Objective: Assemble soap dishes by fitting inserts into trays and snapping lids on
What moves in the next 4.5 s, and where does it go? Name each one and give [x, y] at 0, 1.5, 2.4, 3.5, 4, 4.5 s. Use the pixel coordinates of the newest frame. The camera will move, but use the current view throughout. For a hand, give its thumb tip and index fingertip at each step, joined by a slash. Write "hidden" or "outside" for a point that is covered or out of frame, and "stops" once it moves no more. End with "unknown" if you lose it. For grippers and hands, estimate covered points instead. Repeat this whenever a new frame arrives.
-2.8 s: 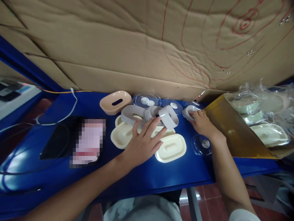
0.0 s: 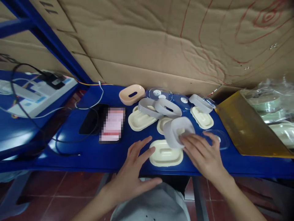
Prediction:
cream oval tray: [166, 153] [166, 154] [165, 153] hidden hidden [217, 142]
gray slotted insert: [179, 132] [167, 153] [165, 153] [171, 153] [175, 154] [217, 141]
clear lid with sticker: [216, 139] [216, 139] [197, 155] [172, 153] [176, 153] [219, 140]
left hand: [158, 172]/[156, 146] [156, 167]/[160, 152] [153, 164]/[157, 153] [162, 165]/[165, 149] [167, 167]/[168, 150] [145, 134]/[148, 125]
right hand: [187, 145]/[178, 138] [180, 168]/[173, 165] [206, 167]/[207, 146] [179, 170]/[176, 151] [182, 170]/[180, 148] [218, 155]/[228, 141]

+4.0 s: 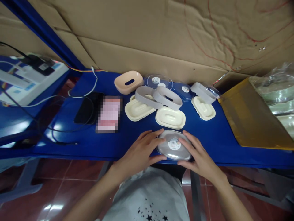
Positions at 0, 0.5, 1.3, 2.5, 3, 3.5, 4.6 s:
cream oval tray: hidden [218, 134] [224, 134] stops
gray slotted insert: [173, 145] [218, 133] [228, 134] stops
clear lid with sticker: [174, 144] [220, 131] [229, 132] stops
cream oval tray: [139, 109] [139, 107] [161, 143] [164, 142] [164, 142] [165, 141] hidden
gray slotted insert: [168, 98] [168, 98] [174, 98] [164, 143] stops
clear lid with sticker: [184, 91] [184, 91] [184, 91] [183, 91] [179, 96] [167, 141] [164, 142]
left hand: [165, 158]/[166, 141] [143, 124]/[146, 115] [145, 155]/[159, 153] [155, 154]/[158, 141] [151, 153]/[156, 143] [152, 152]/[154, 133] [151, 153]/[154, 135]
right hand: [180, 160]/[179, 140] [217, 146]/[229, 132] [182, 112]/[177, 106] [180, 102]/[179, 91] [176, 104]/[177, 89] [173, 155]/[167, 140] [166, 159]/[159, 142]

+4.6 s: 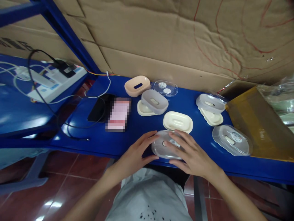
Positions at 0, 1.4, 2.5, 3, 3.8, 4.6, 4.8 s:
cream oval tray: hidden [202, 136] [198, 112] stops
gray slotted insert: [168, 145] [202, 135] [196, 113] stops
clear lid with sticker: [169, 144] [204, 133] [201, 110] stops
cream oval tray: [178, 122] [170, 129] [164, 144] [164, 144] [165, 144] [165, 144] [167, 140]
gray slotted insert: [154, 102] [154, 102] [164, 144] [164, 144] [163, 146] [165, 140] [166, 142]
clear lid with sticker: [164, 87] [164, 87] [164, 87] [164, 87] [162, 87] [173, 139] [168, 141]
left hand: [156, 155]/[159, 137] [162, 144]/[166, 138] [155, 155]/[160, 137] [154, 154]/[159, 140] [153, 155]/[157, 140] [158, 157]/[162, 139] [158, 156]/[164, 140]
right hand: [170, 162]/[164, 144] [199, 145]/[204, 133] [181, 161]/[172, 153] [176, 159]/[169, 151] [165, 93]/[166, 83] [180, 157]/[180, 140] [175, 159]/[174, 143]

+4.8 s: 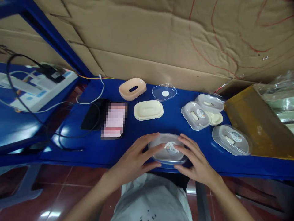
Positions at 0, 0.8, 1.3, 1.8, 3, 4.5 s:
cream oval tray: [167, 144] [176, 130] [181, 122] hidden hidden [181, 109]
gray slotted insert: [166, 149] [166, 147] [181, 123] [182, 109] stops
clear lid with sticker: [169, 147] [168, 146] [183, 120] [183, 107] stops
cream oval tray: [149, 110] [149, 110] [150, 122] [157, 154] [159, 147] [160, 144]
peach slotted insert: [133, 88] [133, 88] [133, 88] [133, 88] [141, 90] [160, 144]
clear lid with sticker: [164, 92] [164, 92] [164, 92] [164, 93] [161, 110] [161, 110]
left hand: [159, 163]/[164, 146] [157, 158]/[163, 146] [151, 141]/[154, 131] [153, 164]/[162, 158] [142, 102]/[138, 91] [151, 156]/[157, 142]
right hand: [176, 164]/[174, 148] [175, 160]/[172, 145] [179, 131]/[187, 123] [167, 105]/[160, 101] [173, 127]/[169, 114] [175, 156]/[170, 150]

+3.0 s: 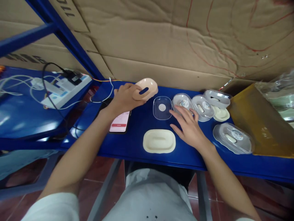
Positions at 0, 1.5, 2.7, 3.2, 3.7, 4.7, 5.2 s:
cream oval tray: [159, 141] [160, 138] [159, 140] [159, 140] [158, 139] [160, 140] [159, 128]
peach slotted insert: [145, 90] [160, 138] [159, 140] [159, 140] [160, 140] [160, 140] [159, 128]
clear lid with sticker: [162, 107] [162, 107] [158, 126] [162, 138] [161, 139] [161, 139] [160, 126]
left hand: [146, 101]/[143, 91] [153, 150]/[158, 137] [138, 119]/[143, 124] [150, 149]/[149, 133] [152, 153]/[149, 136] [149, 151]/[155, 139] [155, 135]/[155, 125]
right hand: [173, 123]/[169, 111] [175, 151]/[170, 145] [167, 147]/[177, 124] [176, 151]/[169, 131] [174, 151]/[166, 132] [172, 152]/[164, 140] [173, 140]/[172, 121]

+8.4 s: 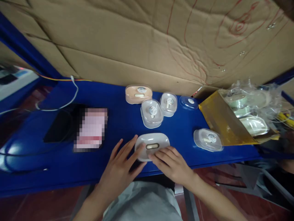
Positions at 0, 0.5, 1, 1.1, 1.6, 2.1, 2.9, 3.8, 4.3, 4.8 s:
cream oval tray: [207, 141] [207, 141] [207, 141] [207, 141] [207, 141] [207, 141] [207, 141] [205, 135] [195, 118] hidden
gray slotted insert: [208, 140] [208, 140] [208, 140] [208, 140] [208, 140] [208, 140] [208, 140] [204, 134] [196, 117] [200, 112]
clear lid with sticker: [210, 139] [210, 139] [210, 139] [210, 139] [210, 139] [210, 139] [210, 139] [206, 132] [197, 115] [201, 111]
cream oval tray: [152, 115] [152, 115] [152, 115] [152, 115] [152, 115] [152, 115] [152, 115] [149, 118] [151, 121] [151, 127]
gray slotted insert: [152, 114] [152, 114] [152, 114] [152, 114] [152, 114] [152, 114] [152, 114] [149, 117] [151, 119] [151, 127]
cream oval tray: [152, 146] [155, 146] [155, 146] [155, 146] [152, 147] [151, 149] [169, 145] [175, 103] stops
gray slotted insert: [152, 146] [155, 148] [154, 146] [155, 147] [152, 148] [150, 149] [168, 144] [175, 103] stops
clear lid with sticker: [189, 102] [190, 102] [187, 114] [193, 114] [152, 146] [151, 147] [169, 142] [176, 101] stops
left hand: [143, 158]/[147, 144] [143, 160]/[149, 148] [143, 159]/[148, 146] [143, 159]/[145, 143] [144, 161]/[143, 142] [144, 162]/[143, 142] [148, 164]/[151, 143] [149, 128]/[156, 118] [147, 127]/[156, 114] [151, 122]/[152, 117]
right hand: [158, 162]/[149, 157] [189, 114]/[188, 104] [185, 119]/[187, 106] [187, 122]/[190, 105] [154, 159]/[146, 140] [151, 161]/[144, 141] [168, 157]/[166, 139] [201, 140]/[206, 128] [196, 112]/[196, 108] [179, 111]/[180, 101]

